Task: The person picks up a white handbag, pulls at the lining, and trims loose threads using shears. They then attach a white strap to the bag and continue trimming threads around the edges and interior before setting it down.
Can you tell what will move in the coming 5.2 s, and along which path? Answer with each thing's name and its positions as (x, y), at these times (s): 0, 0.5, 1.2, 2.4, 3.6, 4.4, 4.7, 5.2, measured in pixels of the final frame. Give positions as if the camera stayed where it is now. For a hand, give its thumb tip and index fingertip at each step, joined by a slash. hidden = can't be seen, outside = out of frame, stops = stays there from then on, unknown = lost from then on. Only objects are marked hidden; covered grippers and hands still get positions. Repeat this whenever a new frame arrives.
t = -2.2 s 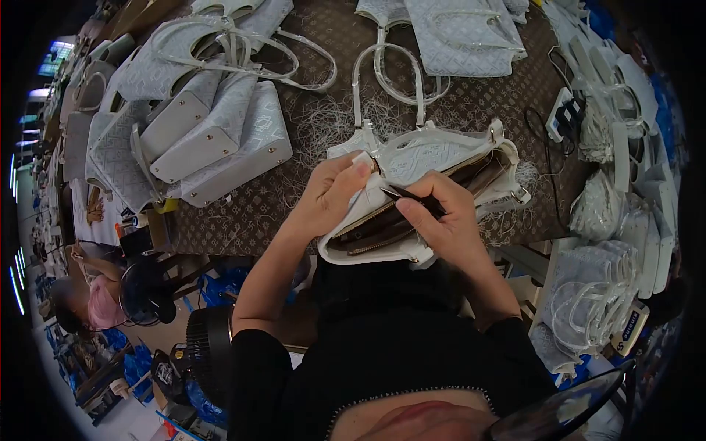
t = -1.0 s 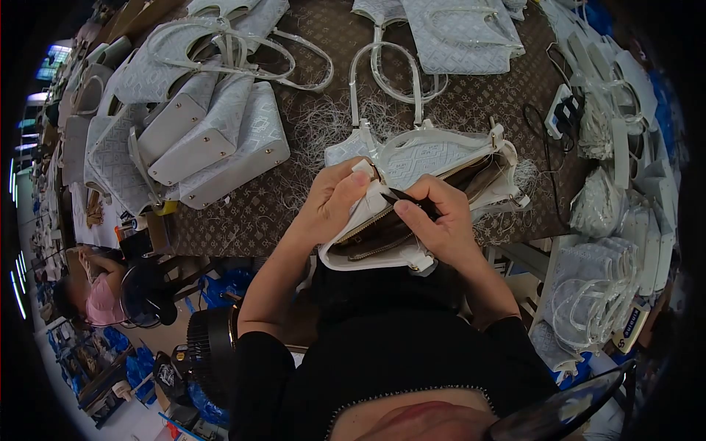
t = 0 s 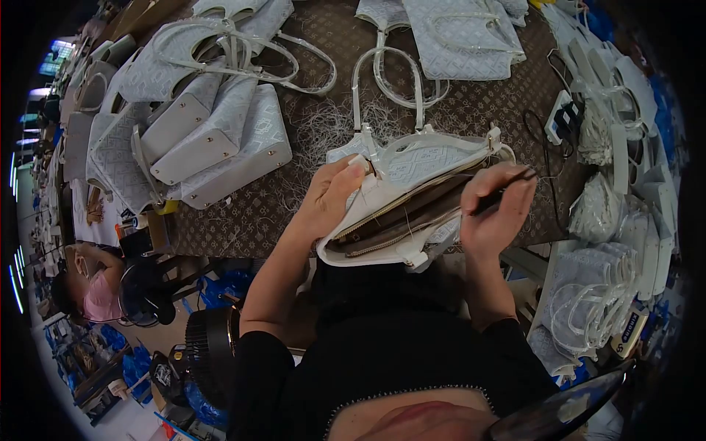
white patterned handbag: (410, 201) (415, 196) (408, 194) (406, 192) (410, 181) (396, 181) (398, 181) (403, 179)
black thread snips: (505, 187) (408, 198) (530, 154) (524, 213) (452, 226) (438, 250) (422, 250) (413, 251)
left hand: (356, 161)/(379, 168) (359, 161)/(380, 171) (355, 155)/(379, 160) (355, 152)/(373, 164) (354, 146)/(362, 153) (400, 254)/(410, 237) stops
right hand: (526, 185)/(508, 173) (379, 203)/(384, 186) (496, 152)/(493, 141) (485, 230)/(487, 225) (420, 232)/(416, 200) (446, 253)/(443, 250) (429, 261)/(432, 262) (415, 261)/(418, 263)

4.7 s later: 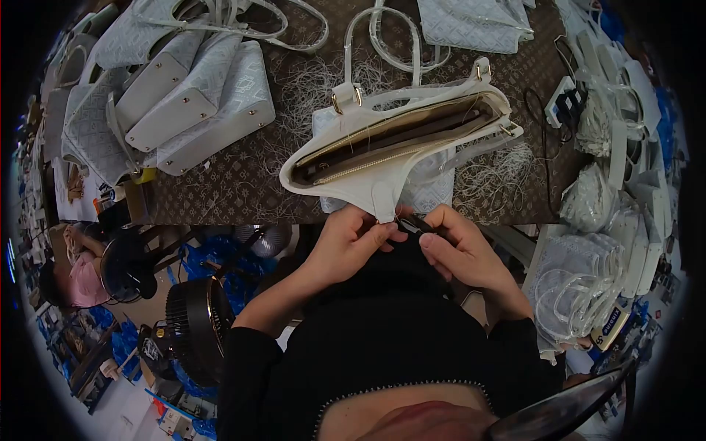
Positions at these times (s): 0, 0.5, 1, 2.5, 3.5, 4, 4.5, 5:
white patterned handbag: (394, 147) (399, 145) (401, 145) (402, 142) (408, 131) (373, 127) (371, 143) (365, 150)
black thread snips: (417, 226) (407, 226) (406, 222) (446, 209) (558, 173) (464, 201) (449, 251) (452, 249)
left hand: (389, 227)/(400, 208) (392, 225)/(402, 204) (393, 225)/(400, 204) (395, 221)/(398, 205) (381, 213)/(387, 193) (373, 189)/(391, 183) (429, 216)/(432, 210) (426, 229)/(428, 218)
right hand: (425, 239)/(427, 240) (409, 237)/(412, 239) (410, 235)/(410, 236) (407, 223)/(416, 196) (532, 175)/(538, 145) (432, 195)/(438, 180) (427, 244)/(426, 237) (449, 237)/(446, 266)

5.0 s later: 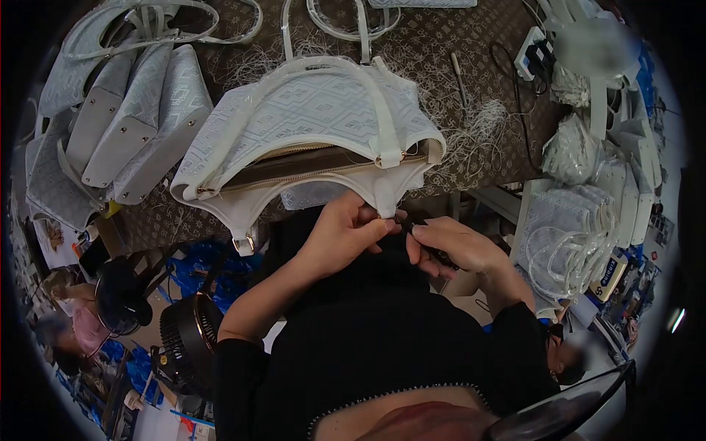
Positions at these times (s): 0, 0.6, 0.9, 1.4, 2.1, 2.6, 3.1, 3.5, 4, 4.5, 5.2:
white patterned handbag: (309, 143) (313, 144) (314, 146) (315, 147) (316, 148) (313, 145) (311, 144) (313, 146) (323, 131) (327, 105) (331, 95)
black thread snips: (425, 240) (415, 231) (408, 224) (405, 219) (418, 214) (433, 202) (445, 212) (431, 201) (508, 183) (446, 170) (453, 149)
left hand: (391, 222)/(394, 207) (388, 222)/(386, 207) (383, 224)/(389, 205) (387, 221)/(387, 208) (391, 220)/(387, 207) (391, 221)/(385, 204) (391, 222)/(386, 204) (392, 224)/(391, 206) (403, 214)/(401, 194) (306, 167)/(305, 135) (271, 147)/(279, 119)
right hand: (418, 228)/(420, 259) (414, 225)/(417, 258) (406, 226)/(412, 259) (406, 219)/(408, 254) (420, 196)/(418, 238) (400, 216)/(402, 211) (410, 230)/(410, 228) (415, 214)/(409, 223) (481, 194)/(474, 189) (424, 152)/(426, 139) (422, 141)/(432, 124)

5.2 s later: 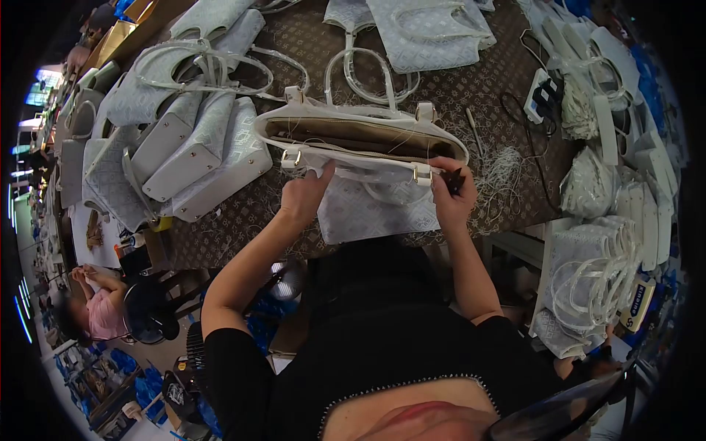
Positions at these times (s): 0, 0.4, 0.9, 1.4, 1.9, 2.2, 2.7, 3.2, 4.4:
white patterned handbag: (362, 146) (375, 139) (367, 126) (368, 127) (369, 124) (380, 124) (386, 120) (385, 124) (367, 117)
black thread snips: (453, 181) (461, 154) (464, 149) (461, 145) (456, 144) (469, 143) (445, 125) (443, 123) (462, 133)
left hand: (315, 187)/(323, 165) (273, 91)/(296, 76) (422, 126)/(414, 123) (420, 104)/(420, 125) (418, 101)/(421, 123) (410, 125)/(417, 123) (400, 132)/(408, 119) (401, 127)/(408, 117) (303, 72)/(313, 80)
right hand: (429, 176)/(435, 162) (446, 145)/(443, 137) (452, 141)/(447, 130) (447, 138)/(444, 130) (440, 137)/(437, 132) (451, 136)/(444, 129) (427, 131)/(425, 148) (421, 127)/(416, 142) (430, 129)/(428, 132)

